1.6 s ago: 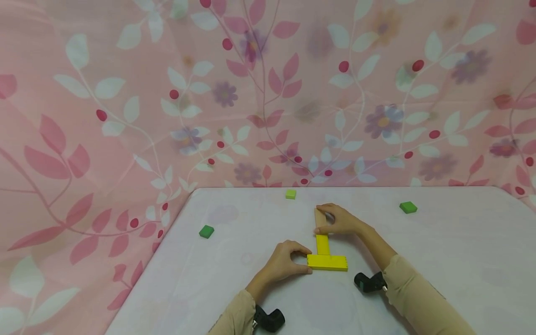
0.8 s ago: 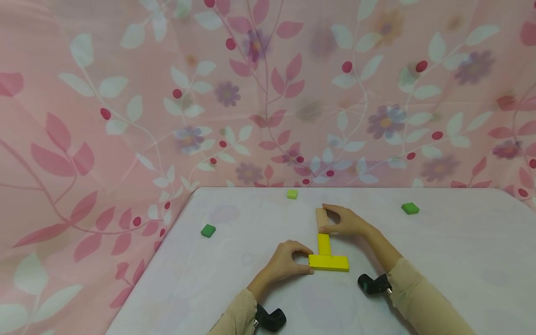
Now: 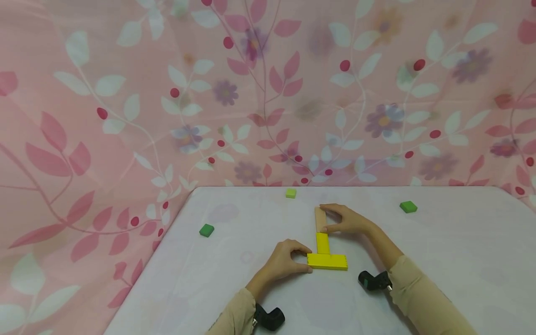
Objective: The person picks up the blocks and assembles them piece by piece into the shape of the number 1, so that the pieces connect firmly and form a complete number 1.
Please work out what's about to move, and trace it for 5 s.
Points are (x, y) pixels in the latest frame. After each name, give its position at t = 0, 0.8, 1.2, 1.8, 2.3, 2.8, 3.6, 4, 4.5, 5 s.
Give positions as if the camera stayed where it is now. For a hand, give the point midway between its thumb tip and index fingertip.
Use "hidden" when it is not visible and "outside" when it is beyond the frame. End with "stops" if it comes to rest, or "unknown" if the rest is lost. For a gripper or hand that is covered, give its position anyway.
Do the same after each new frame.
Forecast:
green square block: (408, 207) (408, 207) (408, 207) (408, 207) (408, 207) (408, 206) (408, 205) (408, 205) (406, 202) (383, 196)
right hand: (320, 219) (321, 220) (323, 216) (341, 204) (364, 201) (385, 197) (406, 202) (407, 205) (404, 202) (383, 196)

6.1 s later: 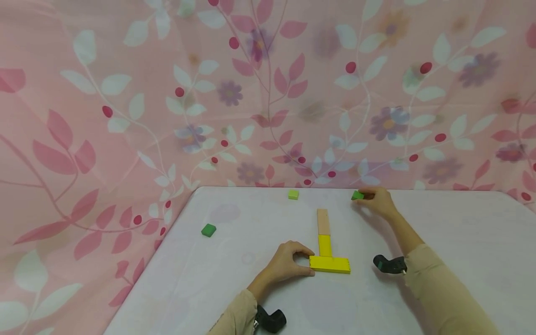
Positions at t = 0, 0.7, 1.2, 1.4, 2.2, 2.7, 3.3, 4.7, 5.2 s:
green square block: (358, 195) (338, 196) (332, 199) (330, 199) (328, 203) stops
left hand: (314, 266) (314, 266) (314, 266) (314, 266) (314, 265) (314, 265) (314, 266) (292, 211) (287, 200)
right hand: (357, 196) (338, 198) (331, 201) (329, 201) (327, 204) stops

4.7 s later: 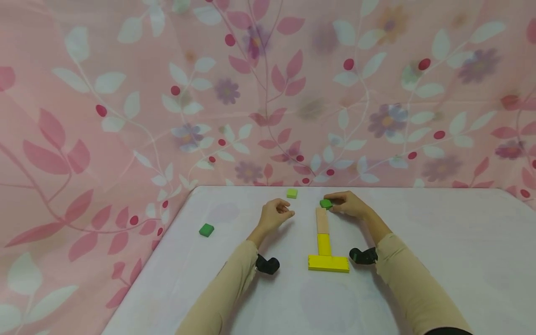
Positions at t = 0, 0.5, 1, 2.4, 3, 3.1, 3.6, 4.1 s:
light green square block: (291, 194) (291, 194) (291, 194) (302, 198) (313, 201) stops
left hand: (290, 210) (285, 199) (286, 191) (297, 200) (308, 204) (309, 205) stops

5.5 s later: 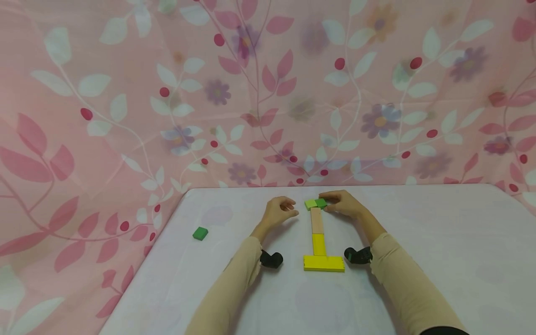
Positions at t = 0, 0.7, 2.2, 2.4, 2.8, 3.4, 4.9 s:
dark green square block: (200, 234) (200, 234) (200, 234) (200, 234) (200, 232) (200, 232) (238, 221)
left hand: (295, 209) (280, 223) (207, 232) (199, 229) (196, 230) (198, 233) (235, 225)

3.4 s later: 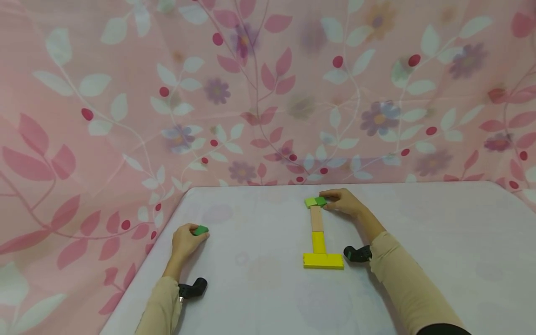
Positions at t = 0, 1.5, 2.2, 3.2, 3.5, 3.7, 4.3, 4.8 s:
dark green square block: (200, 230) (238, 220) (255, 211) (283, 205) (288, 204) (292, 205) (298, 205) (301, 205)
left hand: (199, 232) (235, 223) (253, 215) (281, 208) (286, 208) (290, 208) (296, 208) (299, 208)

